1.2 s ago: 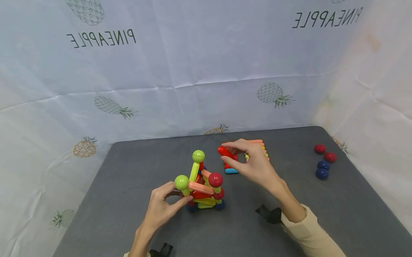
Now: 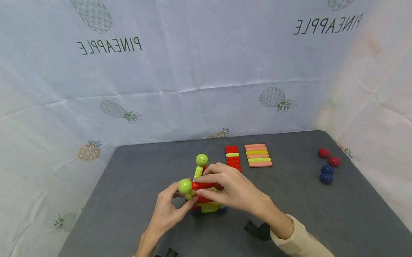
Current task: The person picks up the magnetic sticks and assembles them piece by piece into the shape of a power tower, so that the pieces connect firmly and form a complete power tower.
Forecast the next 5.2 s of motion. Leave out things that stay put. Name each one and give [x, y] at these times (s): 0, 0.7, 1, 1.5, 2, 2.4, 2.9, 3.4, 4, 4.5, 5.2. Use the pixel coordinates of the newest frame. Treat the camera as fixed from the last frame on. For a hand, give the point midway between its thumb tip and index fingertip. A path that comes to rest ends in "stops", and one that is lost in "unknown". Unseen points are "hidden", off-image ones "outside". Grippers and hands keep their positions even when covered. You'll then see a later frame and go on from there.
magnetic stick tower: [205, 195] [207, 195] [202, 194] [202, 194] [207, 194] [206, 195] [205, 197] [208, 195] [202, 187] [202, 187] [213, 186]
short red stick: [203, 186] [202, 191] [190, 185] [191, 184] [195, 181] [196, 177] [196, 177] [196, 178] [196, 167] [197, 166] [210, 163]
short blue stick: [234, 173] [234, 173] [233, 177] [236, 177] [226, 165] [212, 187] [207, 190] [207, 189] [192, 180] [191, 180] [200, 172]
short red stick: [237, 170] [237, 170] [237, 170] [237, 170] [237, 170] [237, 170] [237, 170] [237, 170] [236, 170] [238, 169] [227, 163]
left hand: [194, 193] [196, 194] [186, 185] [196, 193] [199, 193] [202, 193] [203, 194] [204, 196] [186, 183] [202, 189] [206, 187]
right hand: [198, 189] [227, 176] [229, 180] [233, 181] [222, 171] [206, 194] [202, 197] [217, 163] [234, 172] [235, 171] [223, 168]

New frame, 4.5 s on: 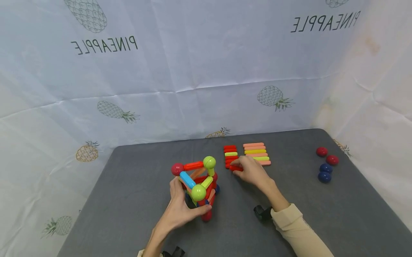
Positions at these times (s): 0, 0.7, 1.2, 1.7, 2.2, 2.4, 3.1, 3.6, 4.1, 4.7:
magnetic stick tower: [199, 187] [210, 187] [210, 189] [209, 191] [212, 186] [213, 187] [209, 187] [210, 192] stops
short red stick: [194, 166] [207, 163] [211, 162] [210, 162] [213, 163] [214, 164] [204, 168] [200, 175] stops
short blue stick: [187, 180] [196, 172] [199, 170] [200, 170] [200, 170] [199, 172] [202, 184] [207, 190] stops
short red stick: [236, 168] [222, 162] [212, 178] [207, 183] [212, 179] [213, 180] [218, 177] stops
short red stick: [229, 166] [229, 166] [229, 166] [229, 166] [229, 166] [229, 166] [232, 165] [231, 168] [219, 140] [208, 151]
left hand: [199, 190] [203, 187] [205, 186] [205, 187] [203, 184] [205, 186] [207, 191] [211, 197] stops
right hand: [233, 170] [219, 168] [209, 184] [208, 187] [217, 164] [232, 152] [232, 167] [229, 170] [218, 143] [207, 154]

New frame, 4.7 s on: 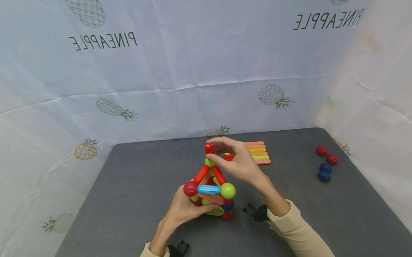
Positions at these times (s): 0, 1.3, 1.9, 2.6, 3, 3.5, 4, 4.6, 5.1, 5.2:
magnetic stick tower: [211, 191] [212, 195] [213, 195] [213, 195] [214, 185] [214, 182] [213, 183] [208, 180] stops
short blue stick: [209, 189] [211, 194] [211, 194] [212, 193] [219, 176] [223, 173] [223, 173] [219, 168] stops
short red stick: [219, 175] [218, 178] [219, 178] [218, 177] [214, 162] [212, 162] [210, 163] [204, 162] stops
short red stick: [209, 150] [205, 156] [206, 156] [205, 155] [196, 151] [193, 156] [192, 159] [187, 160] [186, 163] [186, 164]
short red stick: [230, 159] [232, 167] [229, 152] [231, 167] [231, 155] [229, 149] [224, 148] [216, 144] [212, 142] [212, 142]
left hand: [213, 196] [208, 202] [209, 195] [213, 202] [212, 189] [209, 186] [210, 190] [207, 187] stops
right hand: [208, 153] [229, 168] [229, 155] [231, 170] [231, 158] [226, 154] [221, 153] [226, 151] [229, 161] [229, 163]

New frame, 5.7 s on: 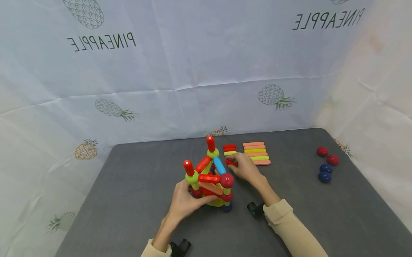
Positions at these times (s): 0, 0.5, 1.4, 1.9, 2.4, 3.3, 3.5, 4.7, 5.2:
short red stick: [231, 162] [232, 144] [231, 169] stops
dark blue ball: [324, 177] [324, 177] [324, 177] hidden hidden [331, 172] [306, 154] [209, 129] [209, 129]
right hand: [227, 164] [230, 147] [230, 172] [287, 162] [321, 180] [328, 172] [306, 157] [205, 133] [249, 127]

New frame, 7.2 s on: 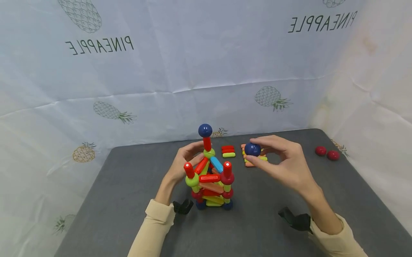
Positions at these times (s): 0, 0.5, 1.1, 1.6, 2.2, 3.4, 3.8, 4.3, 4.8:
short red stick: [209, 178] [213, 175] [217, 173] [219, 174] [220, 174] [218, 165] [218, 164] [221, 162] [222, 162]
short blue stick: [217, 164] [214, 161] [210, 160] [209, 163] [209, 163] [203, 163] [204, 163] [206, 163] [207, 164]
short red stick: [202, 166] [202, 169] [200, 174] [201, 176] [201, 177] [208, 176] [208, 176] [215, 176] [218, 175]
short red stick: [189, 170] [193, 174] [205, 178] [211, 181] [210, 182] [225, 169] [225, 169] [231, 165] [234, 165]
short red stick: [207, 143] [199, 144] [191, 151] [189, 155] [190, 156] [188, 166] [188, 166] [194, 170] [198, 172]
short red stick: [227, 169] [227, 164] [226, 152] [225, 153] [225, 154] [212, 144] stops
dark blue ball: [205, 131] [196, 131] [186, 138] [185, 143] [185, 143] [182, 156] [182, 156] [189, 159] [192, 161]
dark blue ball: [253, 149] [233, 156] [228, 141] [226, 141] [226, 141] [212, 131] stops
red ball: [333, 155] [333, 155] [333, 155] [333, 155] [333, 155] [333, 159] [309, 135] [244, 140] [233, 152]
left hand: [207, 151] [207, 151] [199, 156] [197, 162] [198, 165] [203, 176] [200, 174] [208, 175] [210, 173]
right hand: [252, 153] [230, 163] [225, 146] [223, 145] [233, 142] [336, 159] [308, 135] [244, 143] [231, 157]

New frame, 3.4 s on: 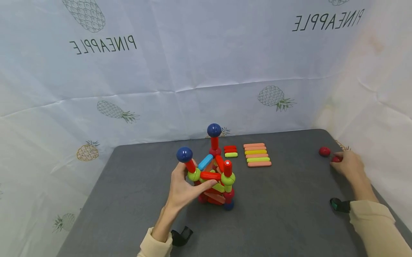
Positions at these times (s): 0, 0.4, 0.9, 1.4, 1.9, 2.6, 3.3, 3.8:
short red stick: [210, 176] [211, 176] [217, 176] stops
short red stick: [228, 168] [228, 169] [234, 165] stops
short red stick: [191, 166] [191, 166] [196, 170] stops
dark blue ball: [185, 155] [185, 155] [191, 158] [195, 160] stops
red ball: [337, 159] [313, 135] [247, 139] [236, 151] stops
long pink stick: [259, 164] [259, 164] [259, 164] [259, 164] [259, 164] [256, 168] [264, 146] [261, 164]
right hand: [339, 159] [312, 135] [247, 143] [234, 156] [253, 142] [255, 170] [266, 146] [264, 165]

